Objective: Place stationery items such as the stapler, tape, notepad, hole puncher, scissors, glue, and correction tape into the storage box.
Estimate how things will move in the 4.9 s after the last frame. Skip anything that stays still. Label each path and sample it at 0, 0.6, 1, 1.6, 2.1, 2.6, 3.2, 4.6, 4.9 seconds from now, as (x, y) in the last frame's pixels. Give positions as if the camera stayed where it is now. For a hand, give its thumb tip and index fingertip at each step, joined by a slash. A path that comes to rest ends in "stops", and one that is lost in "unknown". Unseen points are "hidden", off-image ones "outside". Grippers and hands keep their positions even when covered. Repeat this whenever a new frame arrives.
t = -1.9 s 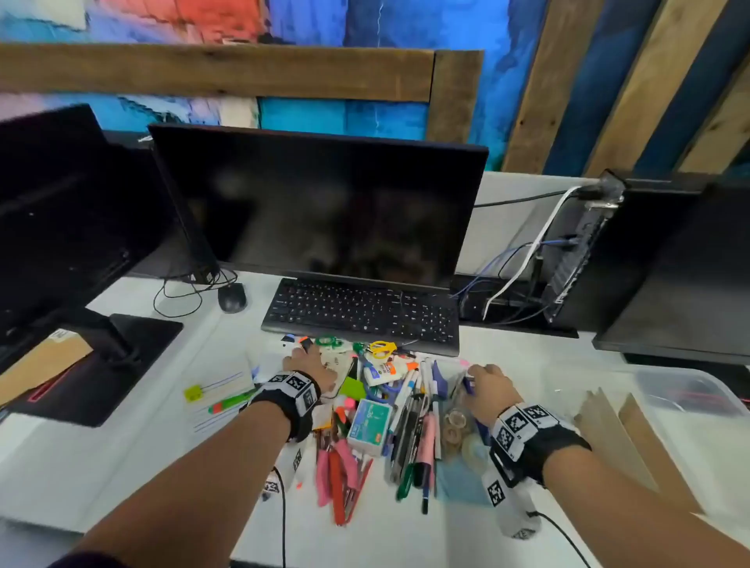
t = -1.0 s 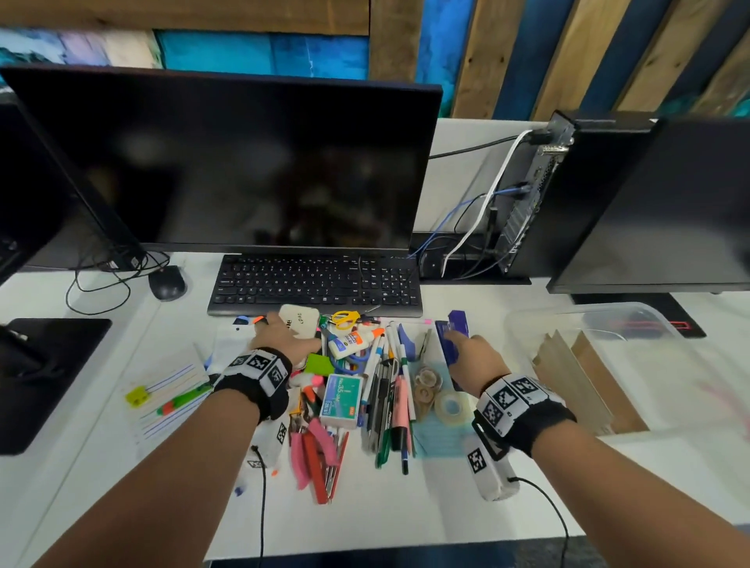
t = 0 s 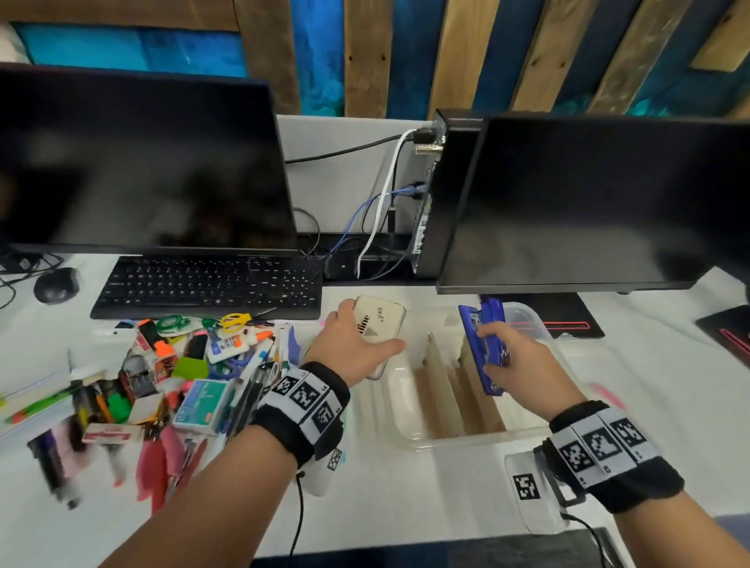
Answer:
blue stapler: (486, 343) (503, 384) (499, 382) (498, 392) stops
white Artline stamp pad: (377, 328) (426, 340) (429, 342) (448, 348) (500, 353) (536, 380) (525, 399) stops
left hand: (406, 343)/(364, 308) (448, 361)/(409, 309) (448, 365)/(407, 310) (470, 376)/(431, 316) (447, 358)/(427, 325) (429, 364)/(414, 330) (429, 361)/(412, 327) (219, 422)/(215, 373) (198, 432)/(208, 367)
right hand: (485, 365)/(479, 334) (509, 397)/(493, 370) (510, 417)/(483, 381) (487, 340)/(476, 325) (528, 339)/(520, 326) (542, 352)/(529, 340) (522, 377)/(510, 365) (315, 397)/(316, 380) (309, 413)/(323, 391)

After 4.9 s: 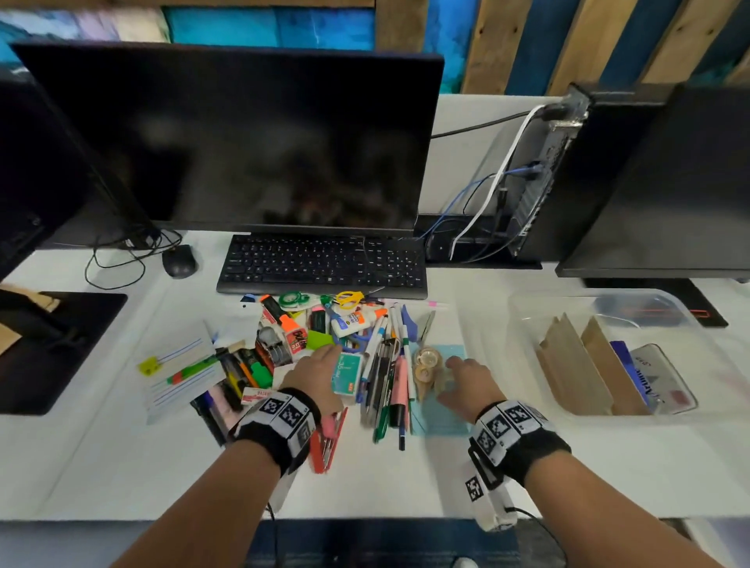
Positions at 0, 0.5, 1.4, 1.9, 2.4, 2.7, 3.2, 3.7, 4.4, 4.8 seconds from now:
teal box of staples: (347, 374) (346, 365) (515, 326) (597, 331) (604, 331) (597, 334) (624, 351) (628, 357) (617, 388) (612, 394)
clear tape roll: (445, 382) (447, 383) (603, 346) (664, 354) (641, 333) hidden hidden hidden hidden hidden
left hand: (339, 400)/(339, 340) (352, 392)/(345, 339) (526, 355)/(502, 300) (606, 359)/(574, 303) (614, 357)/(583, 306) (607, 360)/(577, 309) (641, 380)/(610, 319) (578, 358)/(552, 320) (569, 365)/(556, 320) (566, 363)/(556, 320)
right hand: (442, 387)/(448, 367) (436, 397)/(457, 369) (613, 336)/(590, 326) (673, 354)/(663, 320) (646, 348)/(630, 325) (639, 360)/(616, 323) (630, 325)/(612, 323) (624, 337)/(613, 335) (625, 376)/(597, 366) (629, 377)/(605, 374)

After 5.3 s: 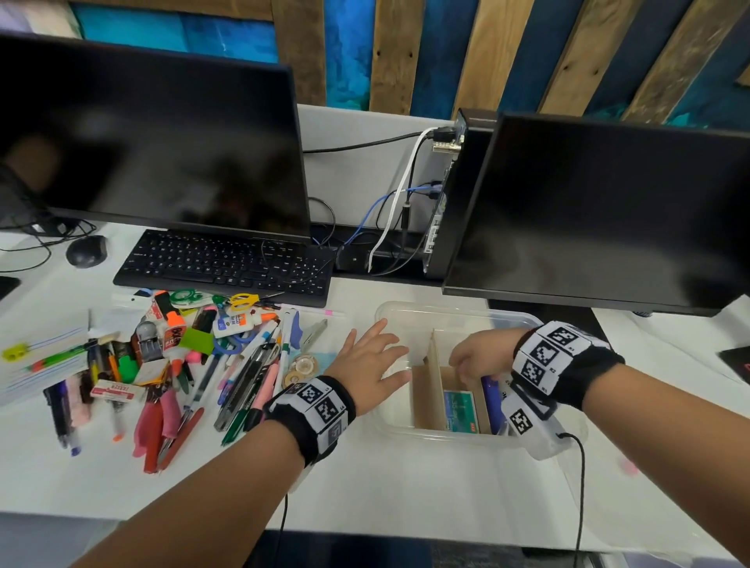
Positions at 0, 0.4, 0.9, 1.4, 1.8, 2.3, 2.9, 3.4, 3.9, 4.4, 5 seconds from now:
light blue notepad: (323, 363) (323, 363) (323, 363) (323, 363) (315, 396) (317, 386) (322, 375) (322, 365) (333, 348) (384, 345) (541, 347)
black and silver stapler: (244, 385) (244, 385) (244, 385) (244, 385) (244, 385) (244, 385) (244, 385) (254, 361) (250, 356) (305, 352) (416, 356)
left hand: (407, 368)/(410, 344) (338, 375)/(338, 360) (259, 425)/(271, 382) (247, 430)/(264, 382) (248, 413)/(261, 374) (252, 365)/(256, 342) (249, 341)/(245, 322) (260, 379)/(252, 357) (263, 375)/(240, 375) (324, 339)/(321, 332) (427, 334)/(412, 297)
right hand: (462, 372)/(449, 360) (391, 357)/(385, 349) (302, 404)/(315, 379) (285, 421)/(336, 399) (315, 415)/(343, 402) (326, 392)/(333, 385) (333, 382)/(335, 377) (331, 371)/(336, 365) (343, 356)/(350, 345) (401, 355)/(407, 344) (570, 358)/(572, 348)

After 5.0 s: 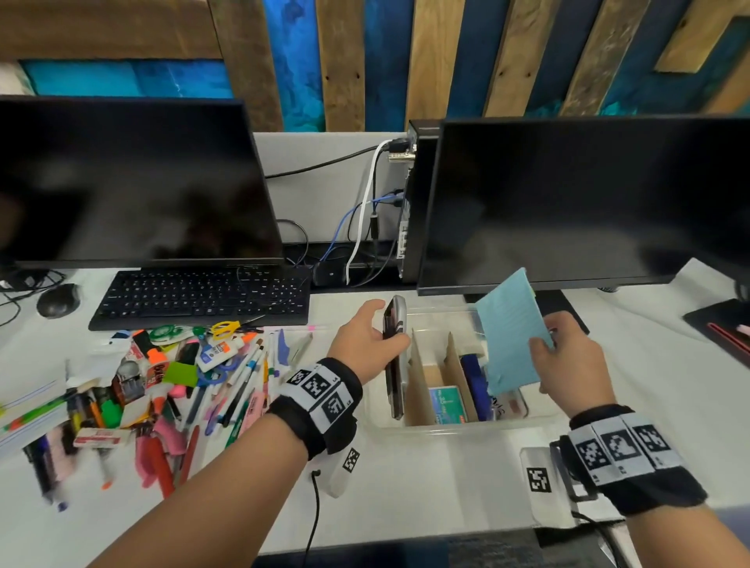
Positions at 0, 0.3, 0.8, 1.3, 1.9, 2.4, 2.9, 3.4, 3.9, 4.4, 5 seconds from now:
light blue notepad: (513, 331) (524, 345) (540, 350) (550, 351) (561, 342) (561, 341) (527, 348) (502, 360) (506, 365) (506, 361) (503, 355)
black and silver stapler: (395, 356) (430, 359) (473, 342) (496, 370) (505, 380) (500, 394) (494, 380) (485, 379) (480, 380) (477, 373) (477, 373)
left hand: (404, 334)/(386, 301) (436, 341)/(413, 298) (472, 317)/(472, 293) (498, 346)/(493, 334) (499, 369)/(490, 355) (502, 380)/(514, 362) (499, 395)/(514, 378) (483, 400)/(501, 381) (473, 401)/(493, 376) (475, 375)/(463, 358) (316, 367)/(312, 352)
right hand: (538, 337)/(540, 328) (548, 350)/(549, 340) (570, 359)/(569, 347) (582, 361)/(583, 349) (595, 352)/(594, 341) (593, 351)/(594, 339) (560, 354)/(558, 343) (534, 377)/(524, 376) (521, 369)/(507, 340) (505, 353)/(502, 335) (344, 361)/(340, 353)

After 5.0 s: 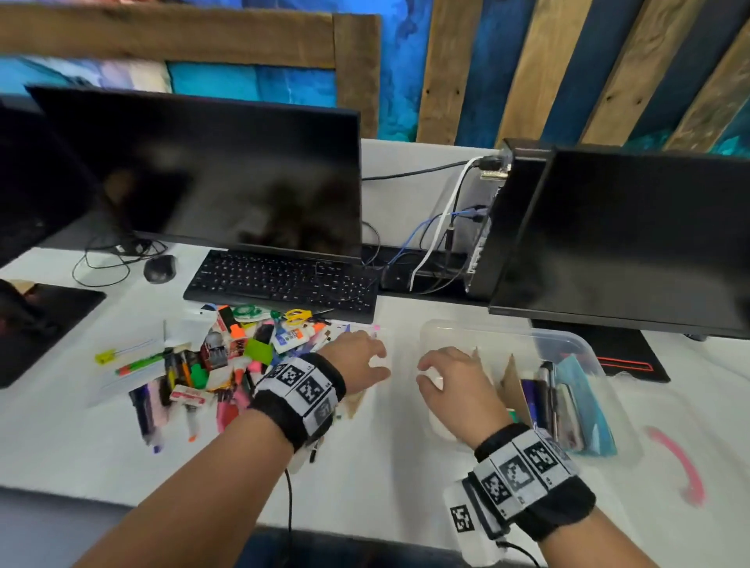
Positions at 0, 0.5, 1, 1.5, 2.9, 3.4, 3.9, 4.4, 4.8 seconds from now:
red stapler: hidden (246, 440) (233, 420) (251, 412) (407, 356) (532, 374) (542, 412) (541, 425) (541, 425)
pink-handled hole punch: (230, 406) (230, 406) (212, 404) (221, 405) (340, 336) (432, 350) (468, 353) (488, 351) (520, 352)
left hand: (389, 368)/(385, 352) (248, 399)/(251, 390) (211, 407)/(226, 379) (222, 416)/(253, 375) (358, 360)/(359, 313) (445, 368)/(427, 327) (480, 367)/(457, 324) (499, 365)/(476, 322) (538, 371)/(508, 330)
right hand: (422, 368)/(416, 359) (305, 410)/(302, 406) (218, 432)/(254, 402) (236, 417)/(266, 406) (398, 359)/(424, 322) (531, 378)/(525, 369) (545, 407)/(540, 412) (553, 390)/(549, 381) (545, 345)/(540, 346)

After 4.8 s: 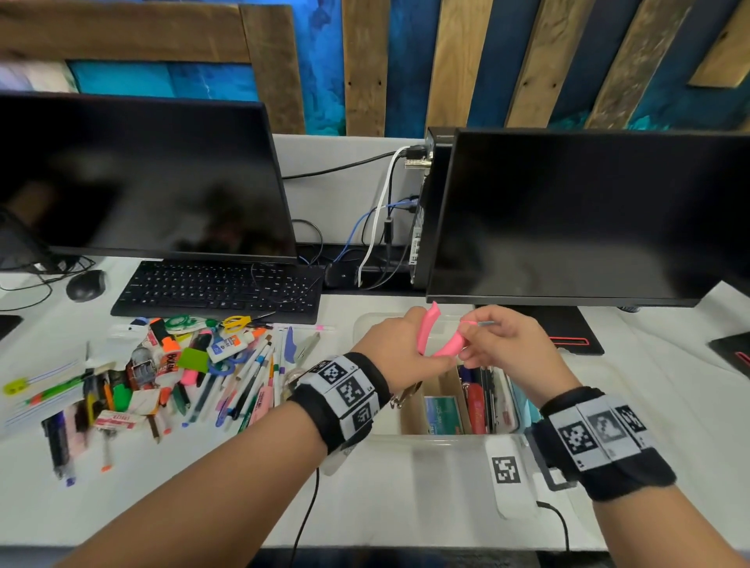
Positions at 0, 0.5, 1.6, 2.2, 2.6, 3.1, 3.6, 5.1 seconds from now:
pink-handled hole punch: (436, 337) (499, 328) (485, 380) (483, 371) stops
white glue bottle with orange cap: (233, 344) (233, 344) (233, 344) (233, 344) (233, 344) (233, 344) (244, 336) (388, 316)
clear beige correction tape: (292, 393) (292, 393) (292, 393) (291, 391) (290, 390) (307, 386) (316, 397) (474, 333)
left hand: (457, 355)/(431, 317) (391, 356)/(384, 327) (387, 367)/(383, 340) (300, 375)/(303, 364) (208, 414)/(205, 394) (189, 386)/(193, 369) (231, 350)/(228, 336) (392, 324)/(401, 281)
right hand: (463, 328)/(458, 330) (532, 310)/(526, 309) (471, 356)/(474, 360) (352, 359)/(361, 352) (264, 385)/(271, 379) (281, 388)/(291, 368) (279, 409)/(295, 378) (469, 324)/(470, 318)

